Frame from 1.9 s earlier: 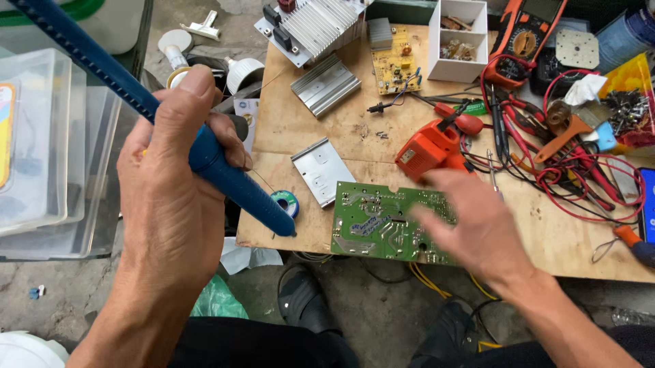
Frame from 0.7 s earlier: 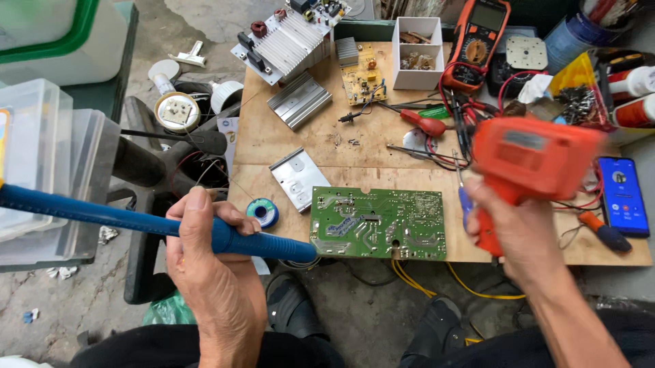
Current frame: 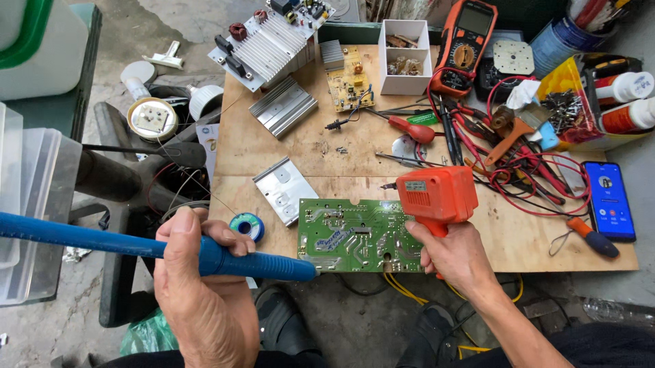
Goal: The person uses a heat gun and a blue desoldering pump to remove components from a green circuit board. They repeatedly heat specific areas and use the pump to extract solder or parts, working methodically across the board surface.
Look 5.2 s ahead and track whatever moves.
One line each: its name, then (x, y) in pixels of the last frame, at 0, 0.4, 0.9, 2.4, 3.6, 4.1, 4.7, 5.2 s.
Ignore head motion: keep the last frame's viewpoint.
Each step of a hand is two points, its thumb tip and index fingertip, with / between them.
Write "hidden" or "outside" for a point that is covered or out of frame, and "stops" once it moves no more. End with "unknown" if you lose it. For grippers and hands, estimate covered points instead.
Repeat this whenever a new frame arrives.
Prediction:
blue desoldering pump with yellow plunger: (205, 256) (203, 256) (206, 253) (201, 254) (189, 261) stops
orange soldering gun: (436, 199) (436, 197) (436, 195) (437, 195) (372, 151) stops
left hand: (183, 218)/(203, 218) (182, 217)/(203, 218) (185, 216)/(202, 219) (179, 217)/(199, 220) (166, 223)/(181, 228) (165, 226)/(184, 229) stops
right hand: (410, 225)/(415, 241) (409, 224)/(413, 238) (408, 221)/(409, 230) (409, 221)/(410, 230) (350, 179)/(356, 192) stops

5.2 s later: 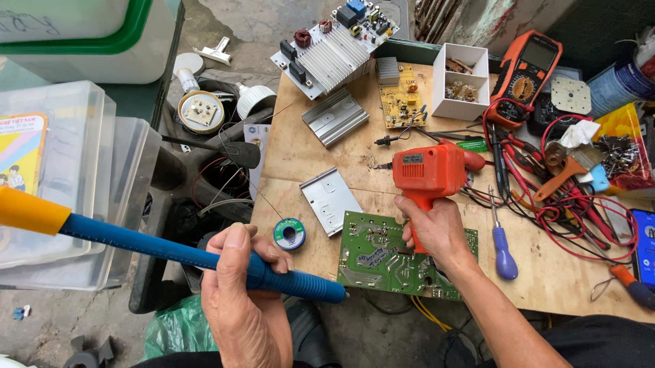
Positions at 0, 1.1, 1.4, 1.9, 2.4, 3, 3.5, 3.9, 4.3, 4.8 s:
blue desoldering pump with yellow plunger: (252, 271) (254, 272) (254, 271) (259, 270) (255, 267) (288, 273) stops
orange soldering gun: (428, 175) (429, 180) (434, 180) (433, 188) (503, 232) (502, 269) (495, 274) (501, 272) (497, 275) (502, 274)
left hand: (235, 233)/(248, 238) (239, 236)/(248, 239) (240, 233)/(249, 236) (246, 234)/(256, 236) (240, 229)/(255, 234) (274, 237)/(273, 244) (273, 238)/(276, 244) (270, 241)/(273, 249) (270, 238)/(270, 248) (280, 234)/(280, 241)
right hand: (397, 199)/(403, 216) (399, 202)/(404, 229) (403, 200)/(403, 211) (400, 208)/(402, 226) (455, 245)/(453, 256) (460, 284)/(455, 291) (456, 292)/(452, 298) (458, 289)/(457, 292) stops

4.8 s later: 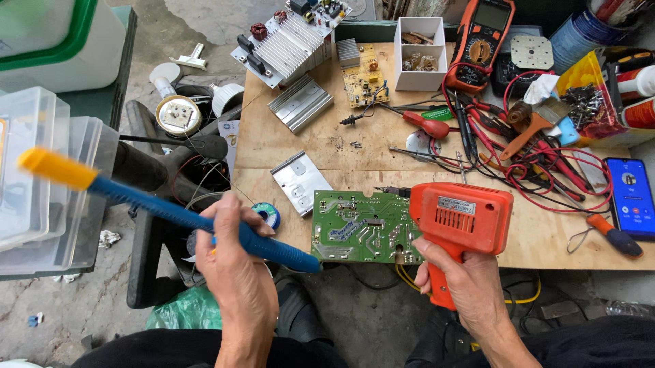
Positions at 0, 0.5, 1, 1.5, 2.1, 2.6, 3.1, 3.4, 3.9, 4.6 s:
blue desoldering pump with yellow plunger: (242, 235) (294, 220) (303, 219) (286, 220) (280, 225) (217, 220) (245, 172) (251, 183) stops
orange soldering gun: (458, 223) (476, 213) (483, 215) (463, 219) (428, 218) (409, 221) (405, 217) stops
green circuit board: (379, 227) (380, 224) (380, 223) (365, 210) stops
flat silver aluminium heat sink plate: (301, 183) (301, 183) (293, 161) stops
left hand: (228, 199)/(233, 208) (308, 218)/(308, 224) (318, 217)/(318, 220) (303, 212)/(294, 216) (297, 218)/(293, 221) (240, 190)/(232, 197) (241, 150)/(247, 153) (242, 158)/(250, 168) (245, 161)/(254, 173) (248, 163)/(258, 176)
right hand: (418, 241)/(420, 245) (430, 229)/(431, 232) (437, 233)/(441, 229) (422, 240)/(423, 243) (393, 240)/(393, 233) (380, 244)/(382, 247) (378, 241)/(382, 249) (377, 238)/(379, 249) stops

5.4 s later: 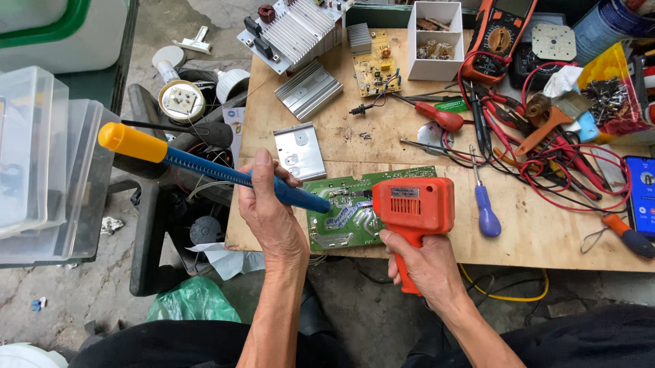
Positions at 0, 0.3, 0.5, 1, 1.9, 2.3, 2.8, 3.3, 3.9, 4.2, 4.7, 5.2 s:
blue desoldering pump with yellow plunger: (264, 184) (263, 183) (261, 184) (263, 184) (259, 184) (261, 184) (273, 164) (278, 160) (280, 156) (280, 156) (275, 160) (220, 182)
orange soldering gun: (412, 211) (409, 212) (411, 213) (415, 211) (415, 207) (416, 209) (416, 208) (416, 209) (416, 210) (416, 211) (446, 211) (488, 215)
left hand: (260, 158)/(268, 169) (260, 157)/(269, 166) (260, 158)/(268, 168) (259, 158)/(271, 168) (256, 159)/(266, 168) (255, 158)/(265, 170) (267, 136)/(274, 146) (272, 130)/(283, 145) (274, 129)/(287, 141) (274, 129)/(287, 142) (265, 126)/(272, 144) (191, 140)/(195, 142)
right hand: (384, 233)/(385, 247) (382, 235)/(385, 242) (383, 237)/(385, 244) (387, 234)/(383, 239) (386, 229)/(388, 246) (386, 231)/(387, 244) (387, 231)/(388, 242) (387, 231)/(389, 248) (387, 232)/(389, 250) (387, 232)/(389, 250) (407, 228)/(399, 224) (498, 246)/(475, 227)

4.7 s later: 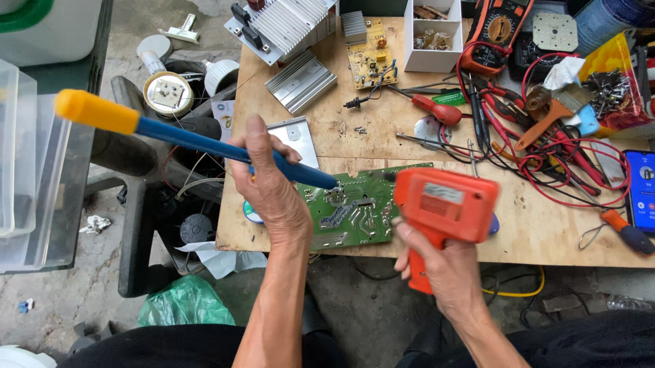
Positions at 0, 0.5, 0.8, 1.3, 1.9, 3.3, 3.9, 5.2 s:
blue desoldering pump with yellow plunger: (262, 160) (202, 186) (221, 186) (280, 210) (290, 215) (288, 214) (286, 215) (302, 217)
orange soldering gun: (442, 210) (487, 213) (538, 204) (570, 219) (541, 198) (551, 203) stops
left hand: (251, 124)/(259, 143) (166, 143)/(173, 143) (243, 152)/(239, 163) (304, 197)/(290, 190) (312, 214)/(287, 205) (308, 209)/(297, 210) (304, 209)/(294, 208) (334, 214)/(324, 197)
right hand: (402, 227)/(394, 223) (495, 244)/(472, 225) (514, 228)/(546, 222) (546, 246)/(599, 248) (539, 230)/(575, 219) (446, 211)/(460, 201) (438, 216)/(450, 207) (552, 235)/(594, 220)

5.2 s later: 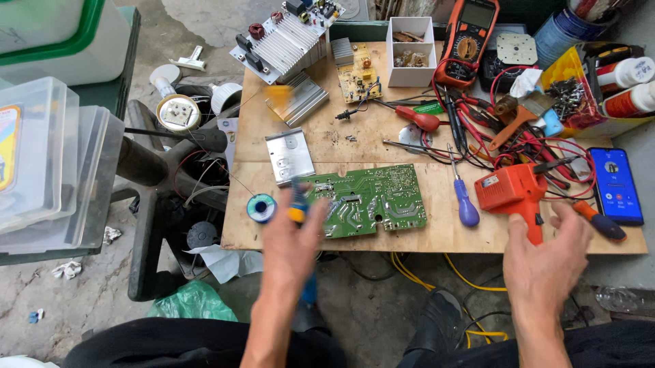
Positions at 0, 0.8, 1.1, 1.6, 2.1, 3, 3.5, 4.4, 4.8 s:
blue desoldering pump with yellow plunger: (298, 208) (400, 223) (375, 245) (415, 241) (414, 220) (399, 253) (396, 259) (398, 253) (435, 182)
left hand: (325, 203)/(317, 191) (314, 196)/(293, 179) (295, 173)/(313, 163) (352, 163)/(359, 160) (371, 159)/(384, 161) (327, 162)/(345, 160) (362, 193)/(363, 185) (348, 159)/(360, 160) (339, 130)/(344, 126)
right hand: (520, 220)/(554, 206) (459, 289)/(445, 281) (425, 313)/(423, 289) (460, 255)/(430, 234) (438, 214)/(427, 233) (431, 273)/(434, 243) (394, 271)/(393, 245) (394, 255)/(390, 243) (418, 188)/(426, 171)

